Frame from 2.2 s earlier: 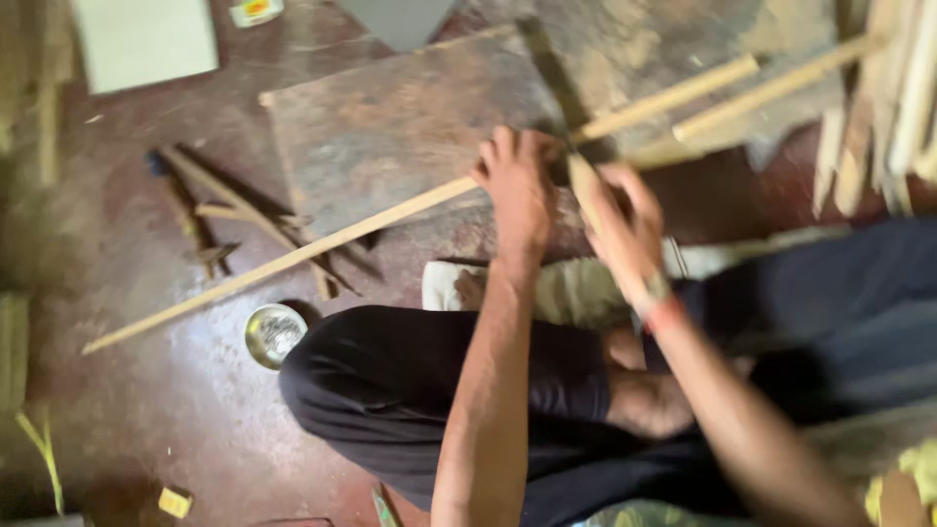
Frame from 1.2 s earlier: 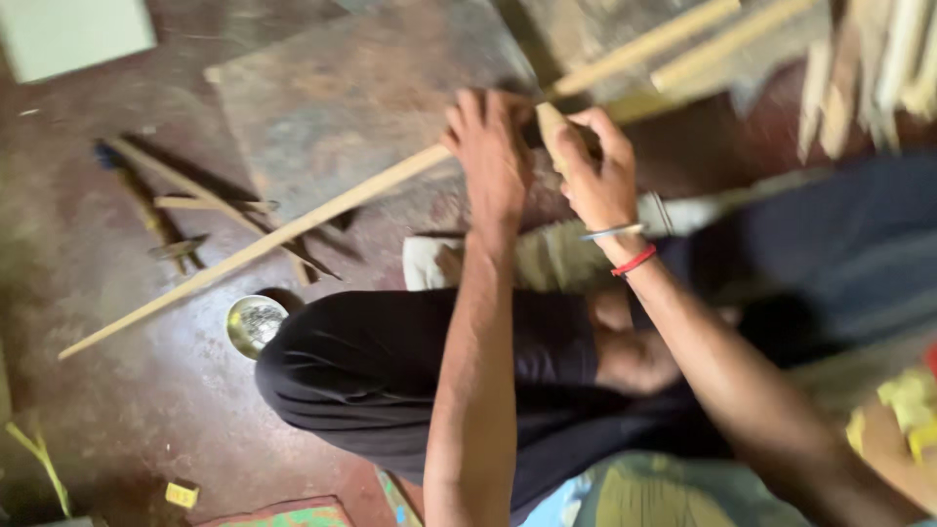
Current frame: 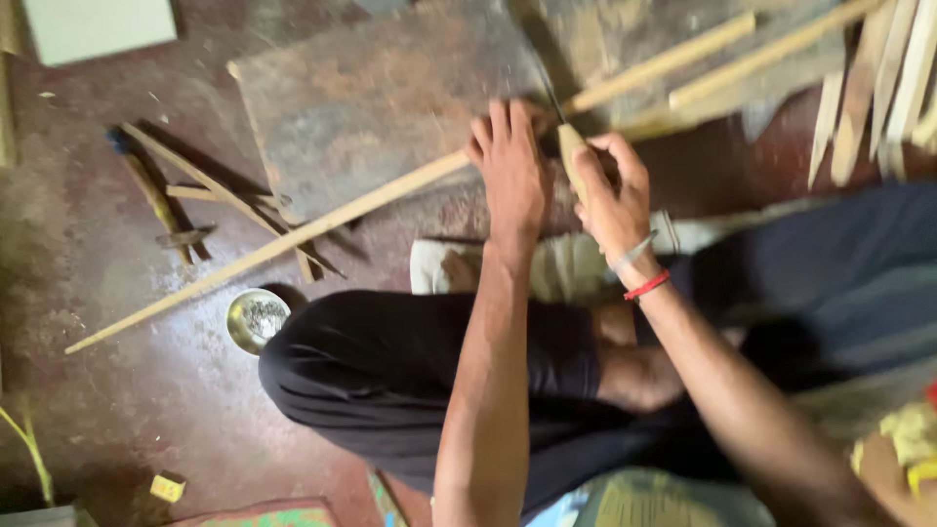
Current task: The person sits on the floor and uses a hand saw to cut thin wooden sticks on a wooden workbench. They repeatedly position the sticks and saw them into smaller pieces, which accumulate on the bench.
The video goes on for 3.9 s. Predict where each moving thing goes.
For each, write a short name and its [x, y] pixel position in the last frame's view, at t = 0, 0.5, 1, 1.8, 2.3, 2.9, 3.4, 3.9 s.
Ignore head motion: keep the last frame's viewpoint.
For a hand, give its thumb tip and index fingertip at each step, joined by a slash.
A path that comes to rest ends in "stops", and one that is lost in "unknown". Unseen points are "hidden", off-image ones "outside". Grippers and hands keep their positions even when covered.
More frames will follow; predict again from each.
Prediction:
hand saw with wooden handle: [562, 120] [570, 178] [552, 141] [558, 119] [557, 155] [562, 165] [543, 148] [554, 124]
long thin wooden stick: [410, 180] [394, 195] [390, 184] [414, 189] [387, 190] [385, 187] [379, 186] [401, 187]
left hand: [533, 158]/[532, 129] [516, 142]/[521, 118] [528, 153]/[529, 125] [528, 165]/[521, 126] [514, 139]/[515, 113] [509, 142]/[512, 118] [531, 162]/[528, 129] [529, 167]/[537, 138]
right hand: [584, 181]/[584, 188] [575, 188]/[569, 190] [579, 192]/[588, 208] [575, 163]/[576, 177] [561, 174]/[566, 188] [562, 169]/[567, 189] [576, 194]/[578, 201] [567, 170]/[569, 185]

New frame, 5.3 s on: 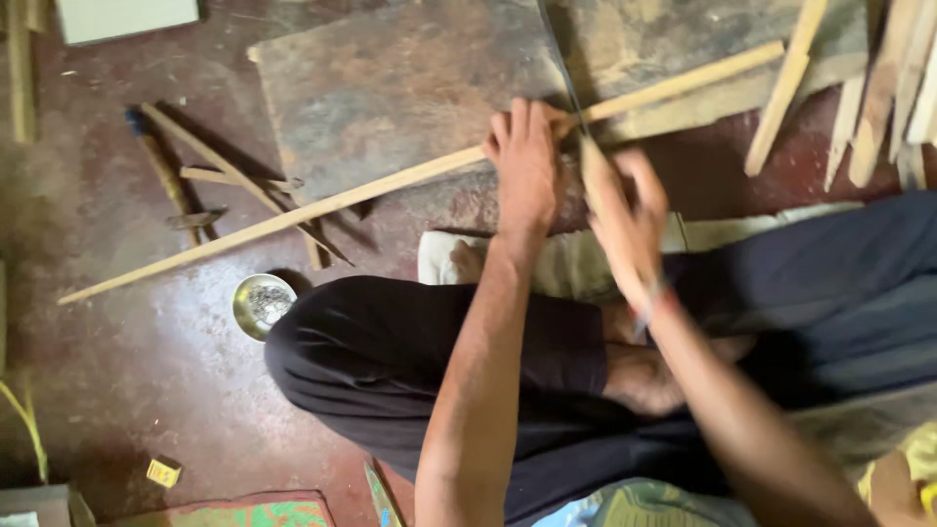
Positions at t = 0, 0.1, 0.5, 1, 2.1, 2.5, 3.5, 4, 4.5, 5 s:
hand saw with wooden handle: [583, 129] [570, 115] [591, 178] [579, 125] outside hidden hidden [819, 32] [762, 19] [759, 33]
long thin wooden stick: [410, 176] [397, 162] [402, 170] [318, 194] [322, 217] [319, 211] [329, 216] [347, 201] [360, 191] [363, 187]
short wooden stick with dark mark: [783, 88] [783, 88] [783, 88] [783, 88] [783, 88] [783, 88] [783, 88] [732, 69] [674, 77] [652, 82]
short plain wooden stick: hidden hidden hidden [671, 43] [612, 28] [665, 7] outside outside stops
left hand: [540, 129]/[547, 103] [549, 137]/[553, 114] [550, 138]/[550, 95] [556, 137]/[561, 111] [561, 156]/[562, 110] [559, 150]/[562, 107] [568, 128]/[570, 100] [579, 94]/[581, 78] [593, 68]/[592, 54] [591, 77]/[591, 58]
right hand: [590, 179]/[597, 190] [592, 184]/[597, 192] [599, 175]/[604, 198] [599, 188]/[599, 195] [630, 41]/outside unknown

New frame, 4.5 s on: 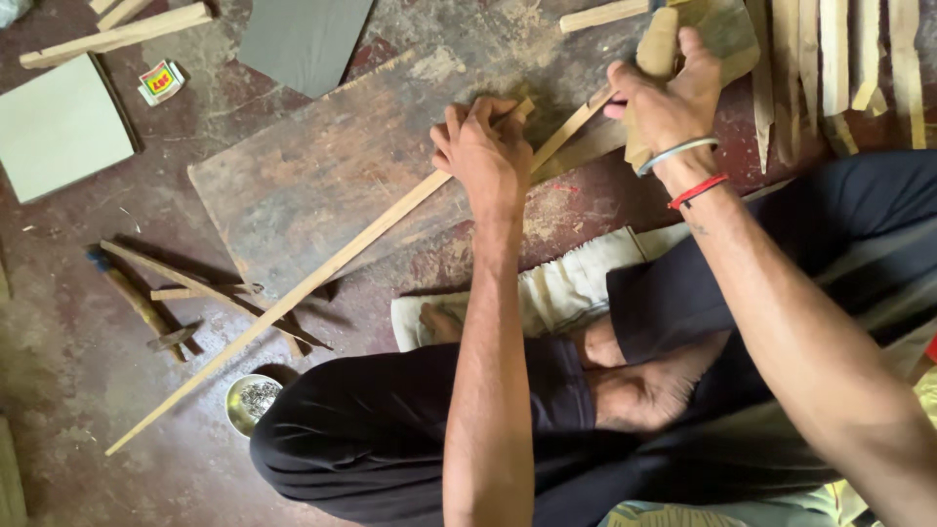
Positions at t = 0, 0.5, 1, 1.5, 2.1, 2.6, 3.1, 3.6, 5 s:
hand saw with wooden handle: [659, 41] [656, 57] [589, 79] [563, 91] [549, 84] [550, 89] [590, 108] [606, 85] [636, 68]
long thin wooden stick: [322, 272] [323, 270] [321, 271] [317, 273] [324, 273] [324, 276] [347, 255] [345, 255] [359, 236]
short wooden stick with dark mark: [568, 129] [545, 141] [451, 190] [442, 194] [445, 200] [446, 202] [475, 181] [477, 180] [506, 159]
left hand: [515, 115]/[511, 103] [514, 124]/[508, 109] [524, 128]/[516, 106] [515, 153]/[512, 103] [513, 150]/[511, 108] [523, 151]/[512, 117] [551, 137]/[541, 99] [563, 149]/[546, 95] [582, 141]/[580, 87]
right hand: [626, 56]/[669, 18] [610, 86]/[635, 61] [560, 113]/[590, 83] [548, 132]/[564, 93] [529, 137]/[556, 68] [539, 137]/[559, 50] [576, 158]/[639, 49] [573, 110]/[638, 31] [619, 111]/[644, 19]

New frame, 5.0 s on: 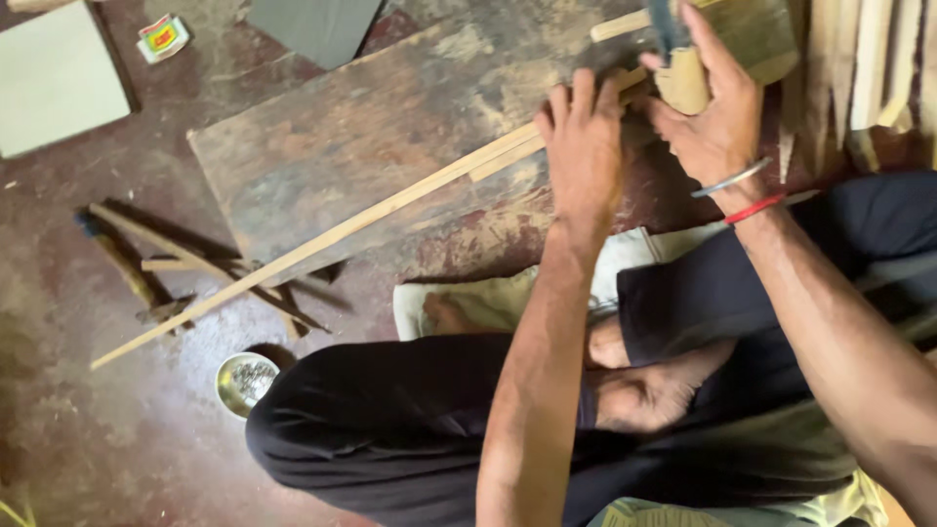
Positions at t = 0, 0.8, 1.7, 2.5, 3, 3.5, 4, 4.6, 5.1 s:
hand saw with wooden handle: [674, 62] [615, 46] [664, 54] [703, 160] [527, 206] [477, 179] [482, 174] [488, 176] [495, 194]
long thin wooden stick: [372, 214] [397, 207] [387, 206] [377, 220] [370, 218] [357, 218] [357, 217] [374, 210] [379, 208]
short wooden stick with dark mark: [533, 145] [525, 165] [579, 124] [560, 135] stops
left hand: [608, 134]/[612, 78] [591, 128]/[603, 75] [530, 160]/[516, 114] [458, 201]/[445, 158] [455, 190]/[440, 163] [446, 179]/[440, 164] [446, 177]/[443, 161] [459, 181]/[452, 161] [457, 181]/[453, 162]
right hand: [650, 105]/[689, 11] [650, 102]/outside [637, 108]/outside [709, 173]/[696, 167] [546, 239]/[537, 202] [488, 200]/[489, 195] [492, 194]/[493, 191] [498, 201]/[503, 200] [498, 208]/[503, 212]

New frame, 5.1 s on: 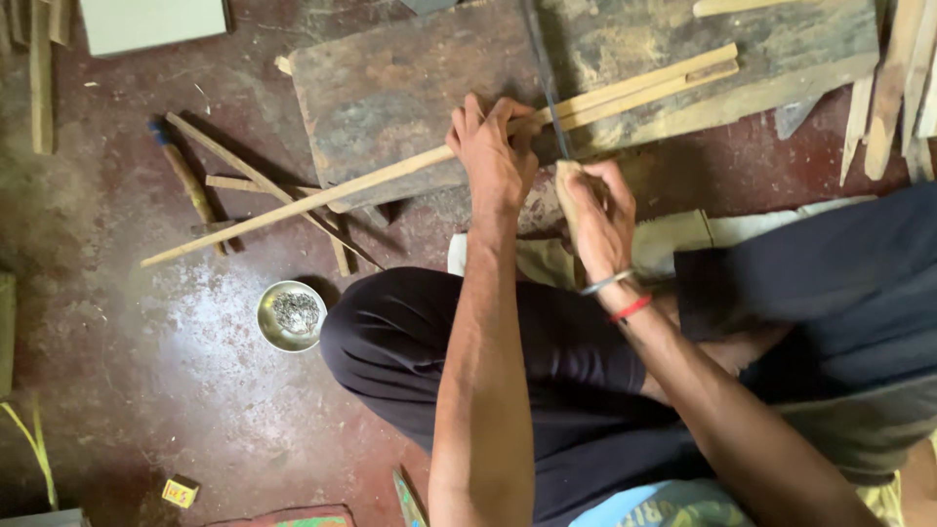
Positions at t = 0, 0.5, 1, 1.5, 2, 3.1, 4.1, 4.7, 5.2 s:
hand saw with wooden handle: [564, 149] [549, 118] [553, 127] [563, 132] [555, 148] [754, 45] [761, 49] [753, 52] [750, 47]
long thin wooden stick: [439, 154] [432, 148] [428, 149] [444, 154] [429, 155] [420, 162] [442, 150] stops
left hand: [521, 136]/[524, 114] [518, 140]/[524, 113] [519, 133]/[523, 107] [525, 149]/[526, 116] [521, 141]/[523, 104] [524, 130]/[515, 105] [562, 145]/[535, 107] stops
right hand: [565, 163]/[568, 169] [566, 161]/[566, 168] [567, 156]/[570, 161] [566, 157]/[567, 160] [566, 161]/[565, 165] [704, 84]/[771, 29] [718, 95]/[852, 21] [715, 98]/[836, 27] [717, 94]/[840, 13]

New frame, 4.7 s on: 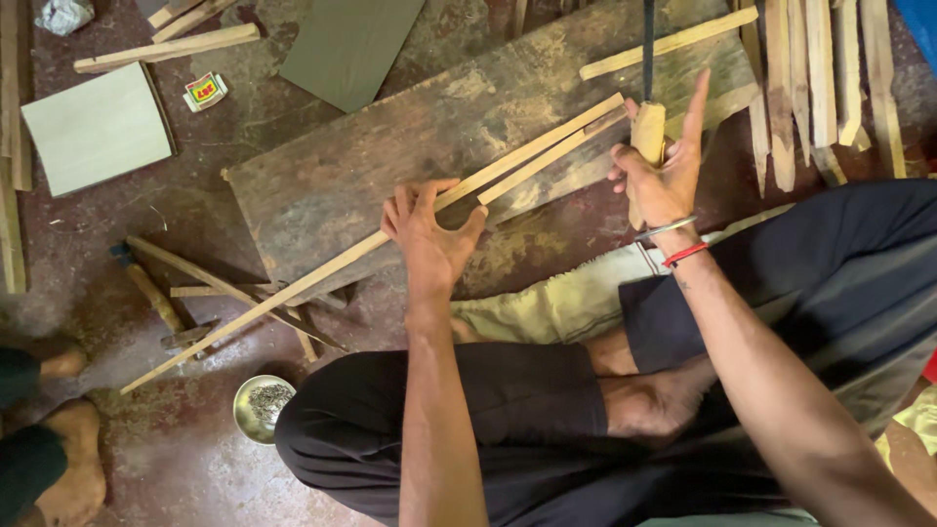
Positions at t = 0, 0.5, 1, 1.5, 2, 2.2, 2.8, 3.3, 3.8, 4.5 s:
hand saw with wooden handle: [647, 110] [645, 105] [645, 102] [645, 103] [648, 106] [648, 103] [647, 107] [649, 109] [652, 108] [675, 117]
right hand: [623, 153]/[714, 81] [626, 148]/[714, 69] [624, 150]/[707, 70] [628, 148]/[706, 68] [625, 145]/[718, 73] [625, 146]/[715, 72] [627, 149]/[713, 74] [628, 151]/[714, 73] [630, 154]/[711, 79] [644, 145]/[726, 73]

